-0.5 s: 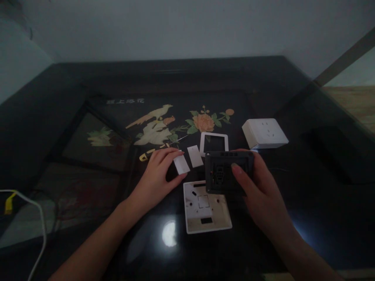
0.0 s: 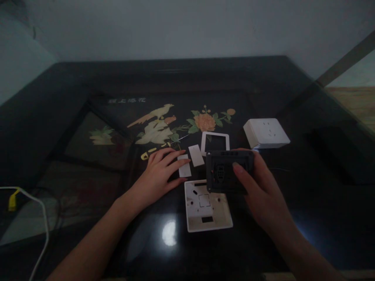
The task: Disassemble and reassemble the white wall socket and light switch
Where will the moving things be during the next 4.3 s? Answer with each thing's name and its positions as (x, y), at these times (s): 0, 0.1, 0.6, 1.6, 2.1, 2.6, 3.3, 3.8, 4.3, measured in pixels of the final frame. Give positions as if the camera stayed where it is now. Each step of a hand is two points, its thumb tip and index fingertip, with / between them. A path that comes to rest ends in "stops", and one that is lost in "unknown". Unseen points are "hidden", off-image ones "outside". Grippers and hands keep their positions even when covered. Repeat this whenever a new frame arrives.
black switch mechanism: (230, 172) (229, 172) (216, 185) (207, 200) stops
white open mounting box: (208, 205) (208, 205) (208, 205) (211, 228) (208, 222) (208, 218) (207, 210) stops
left hand: (183, 176)/(189, 162) (182, 175)/(189, 161) (209, 219)/(203, 159) (203, 223)/(204, 171) (198, 225)/(203, 181) (199, 231)/(201, 180) (195, 231)/(193, 173) (192, 233)/(196, 178) (192, 228)/(196, 177)
right hand: (233, 162)/(232, 156) (234, 161)/(230, 156) (223, 173)/(220, 162) (224, 225)/(220, 187) (223, 224)/(218, 195) (226, 224)/(219, 195) (228, 223)/(220, 185) (228, 225)/(216, 194) (227, 222)/(216, 194)

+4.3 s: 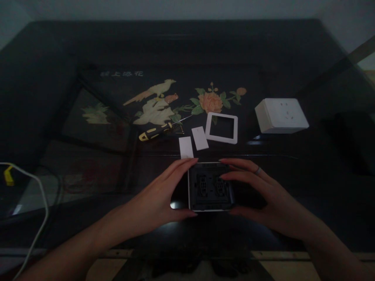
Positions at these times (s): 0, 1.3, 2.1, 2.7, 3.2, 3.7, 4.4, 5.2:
left hand: (193, 210)/(199, 161) (195, 209)/(199, 162) (194, 209)/(199, 163) (195, 208)/(199, 163) (195, 209)/(199, 163) (196, 210)/(199, 162) (187, 181)/(198, 172) (167, 155)/(169, 163)
right hand: (230, 207)/(220, 179) (235, 199)/(228, 169) (230, 205)/(223, 175) (230, 205)/(224, 176) (231, 206)/(223, 177) (240, 181)/(234, 163) (176, 135)/(175, 126) (174, 159)/(167, 153)

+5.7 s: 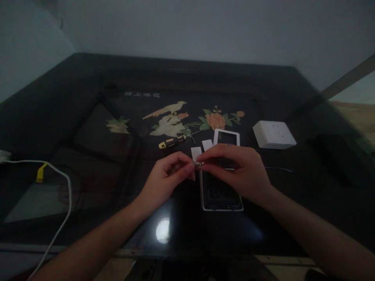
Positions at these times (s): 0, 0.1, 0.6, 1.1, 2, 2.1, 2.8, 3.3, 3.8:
small metal screw: (198, 165) (199, 166) (240, 177) (236, 185) (233, 185) (232, 186) (234, 186) stops
left hand: (198, 164)/(194, 171) (198, 165)/(195, 171) (217, 204)/(220, 175) (219, 212)/(221, 174) stops
right hand: (200, 166)/(197, 165) (202, 165)/(199, 166) (245, 177)/(243, 178) (246, 185)/(240, 188) (240, 186)/(235, 189) (241, 187)/(235, 189) (239, 185)/(236, 189) (236, 185)/(237, 182) (235, 184)/(236, 182)

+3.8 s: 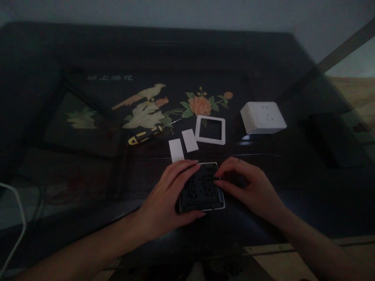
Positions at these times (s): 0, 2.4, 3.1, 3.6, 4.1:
yellow and black screwdriver: (149, 135) hidden hidden (261, 177) (255, 177)

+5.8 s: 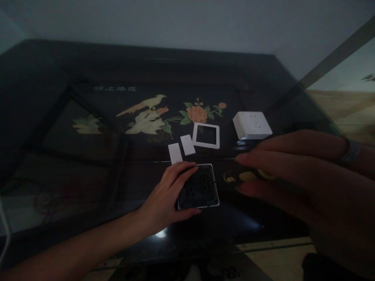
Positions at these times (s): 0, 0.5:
right hand: (255, 188)/(231, 169) (262, 190)/(238, 175)

